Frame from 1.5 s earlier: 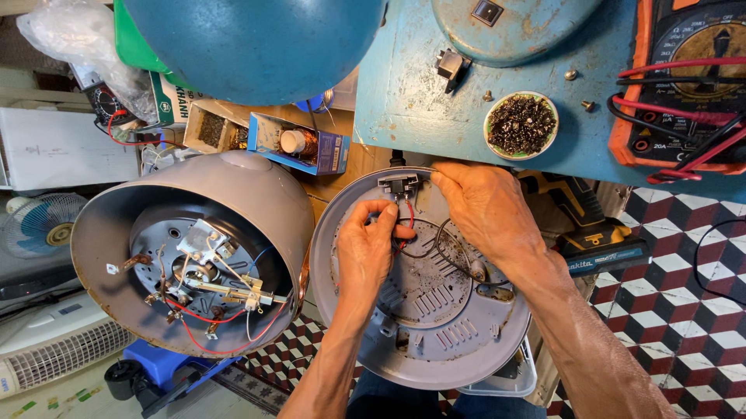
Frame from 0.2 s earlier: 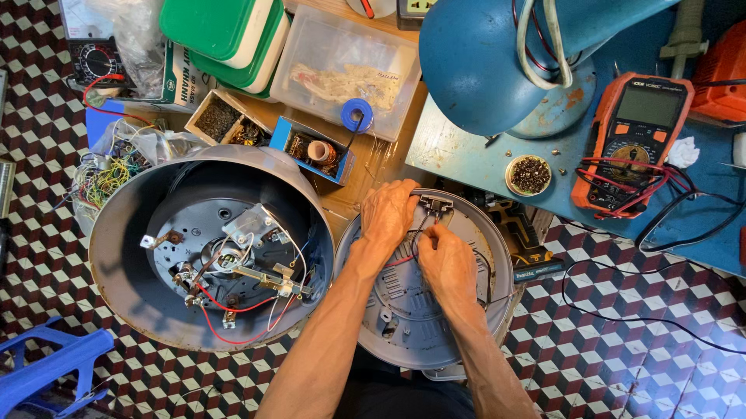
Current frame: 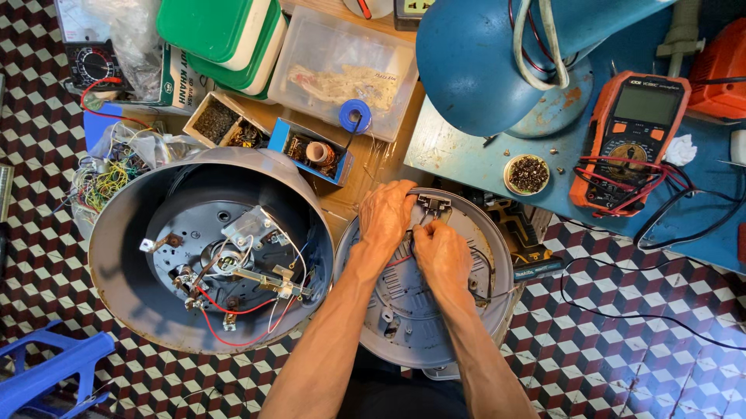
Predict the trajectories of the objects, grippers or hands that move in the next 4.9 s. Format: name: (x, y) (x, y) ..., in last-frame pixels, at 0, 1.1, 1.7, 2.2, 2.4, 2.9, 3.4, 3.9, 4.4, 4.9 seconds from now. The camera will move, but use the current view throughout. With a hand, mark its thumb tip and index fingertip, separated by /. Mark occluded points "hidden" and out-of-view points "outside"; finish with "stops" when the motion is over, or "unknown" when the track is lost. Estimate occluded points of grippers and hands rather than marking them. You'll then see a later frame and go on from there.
round grey cooker base cover: (422, 278) (425, 281) (426, 282) (426, 279) (428, 279) (437, 271) (437, 271) (441, 235) (445, 256) (435, 273)
black wire piece: (480, 265) (482, 269) (482, 269) (424, 232) (428, 251) (445, 267) (432, 262) (433, 227) (429, 277) (414, 285)
left hand: (412, 198)/(412, 186) (425, 207)/(440, 188) (426, 209)/(439, 190) (427, 211)/(441, 190) (431, 209)/(443, 188) (411, 249)/(414, 236) (430, 256)/(428, 259) (409, 231)/(416, 231) (389, 282)/(387, 254) (132, 263)/(134, 237)
right hand: (418, 227)/(424, 236) (423, 231)/(424, 237) (422, 232)/(425, 236) (426, 248)/(430, 246) (454, 291)/(456, 288) (462, 304)/(457, 292) (480, 306)/(479, 287) (492, 276)/(485, 276) (487, 310)/(485, 306) (471, 325)/(474, 320)

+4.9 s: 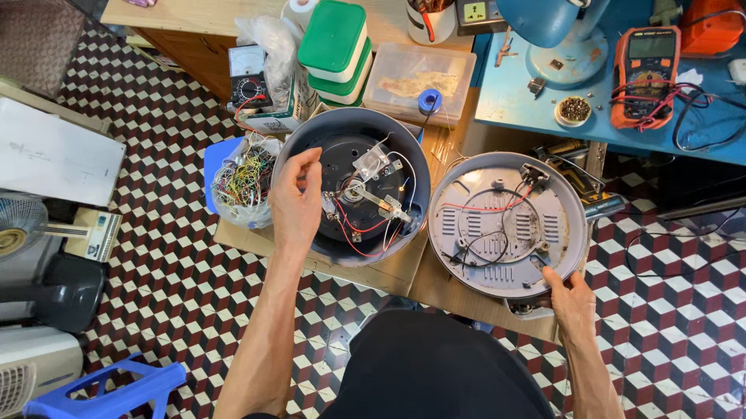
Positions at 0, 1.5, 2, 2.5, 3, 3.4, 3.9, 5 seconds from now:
black wire piece: (487, 247) (492, 260) (483, 262) (488, 265) (487, 267) (506, 273) (493, 230) (474, 243)
left hand: (317, 164)/(317, 149) (385, 182)/(393, 176) (394, 186)/(403, 179) (398, 190)/(407, 185) (406, 187)/(409, 162) (499, 230)/(503, 207) (489, 205)/(496, 214) (463, 229)/(472, 232)
right hand: (548, 269)/(549, 272) (522, 243)/(519, 249) (497, 245)/(486, 241) (487, 264)/(483, 253) (478, 273)/(476, 260) (501, 283)/(491, 275) (507, 252)/(493, 259) (488, 211)/(483, 222)

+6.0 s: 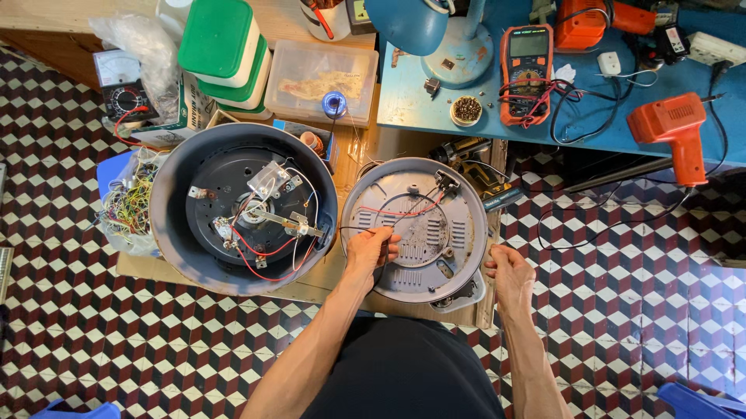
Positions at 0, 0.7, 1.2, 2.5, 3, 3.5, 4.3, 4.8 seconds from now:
right hand: (497, 251)/(492, 248) (463, 239)/(466, 244) (466, 240)/(466, 244) (474, 230)/(482, 223) (472, 230)/(478, 224) (467, 227)/(477, 220) (270, 192)/(252, 175) (271, 195)/(262, 186)

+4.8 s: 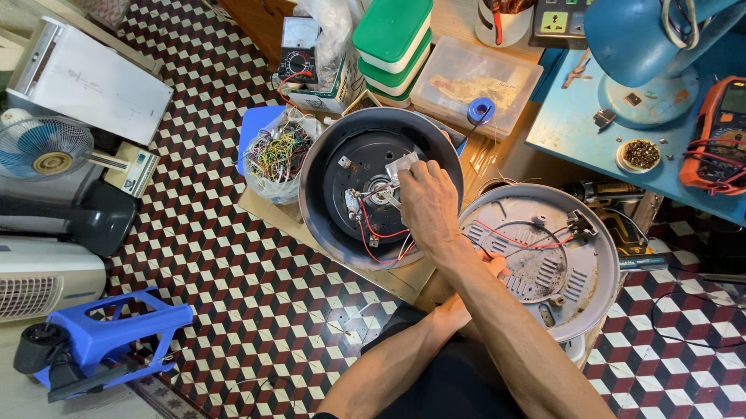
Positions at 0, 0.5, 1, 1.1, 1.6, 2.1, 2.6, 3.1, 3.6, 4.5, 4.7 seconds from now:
round grey cooker base cover: (536, 262) (536, 262) (536, 262) (536, 262) (536, 262) (536, 262) (536, 262) (529, 267) (531, 334) (534, 243) (533, 256)
black wire piece: hidden (483, 255) (479, 259) (482, 259) (478, 260) (474, 260) (460, 259) (465, 261) (461, 328) (460, 210) (457, 224)
left hand: (503, 259)/(500, 261) (499, 263)/(501, 266) (499, 265)/(501, 265) (499, 265)/(500, 265) (500, 271)/(500, 278) (485, 263)/(487, 267) (474, 260)/(473, 263) (481, 267)/(481, 270) (477, 331)/(476, 333) (471, 212)/(469, 220) (473, 228)/(468, 234)
right hand: (407, 193)/(403, 182) (403, 210)/(406, 189) (402, 228)/(409, 198) (401, 230)/(408, 198) (449, 255)/(462, 224) outside (607, 291)/(600, 287) (570, 281)/(569, 268) (584, 323)/(575, 310) (584, 190)/(592, 215) (590, 213)/(586, 229)

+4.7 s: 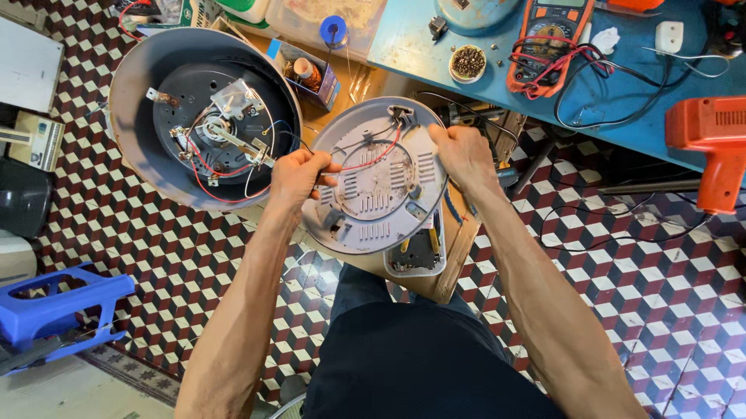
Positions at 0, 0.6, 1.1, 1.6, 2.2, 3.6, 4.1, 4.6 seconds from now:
round grey cooker base cover: (373, 176) (355, 190) stops
black wire piece: (310, 152) (327, 192) (336, 178) (340, 179) (334, 170) (336, 173) (334, 173) (305, 179)
yellow-handled wire cutters: (420, 241) hidden hidden (492, 307) (373, 196) (364, 187) stops
left hand: (325, 156)/(326, 163) (340, 195)/(341, 199) (351, 183)/(352, 187) (357, 186)/(357, 190) (350, 175)/(353, 178) (350, 178)/(353, 179) (348, 179)/(353, 180) (326, 184)/(331, 185)
right hand: (433, 128)/(442, 147) (436, 258)/(446, 240) (438, 255)/(442, 262) (508, 327)/(502, 311) (369, 209)/(379, 220) (359, 195)/(368, 204) (355, 194)/(359, 192) (364, 194)/(373, 208)

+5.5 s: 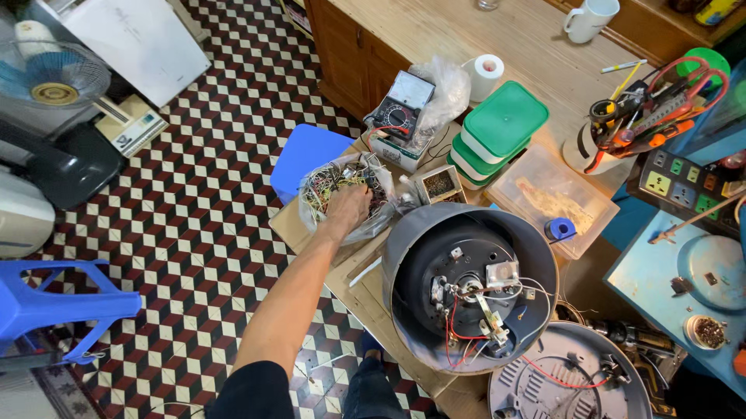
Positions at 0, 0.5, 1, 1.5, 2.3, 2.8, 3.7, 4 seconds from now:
yellow-handled wire cutters: outside outside outside outside (611, 389) (606, 386) (607, 392) (606, 395)
left hand: (373, 192)/(365, 194) (364, 197)/(354, 181) (529, 391)/(559, 386) (574, 361)/(572, 354) (583, 355)/(584, 354) (580, 356)/(582, 354) (584, 360)/(585, 357) (586, 362)/(586, 360)

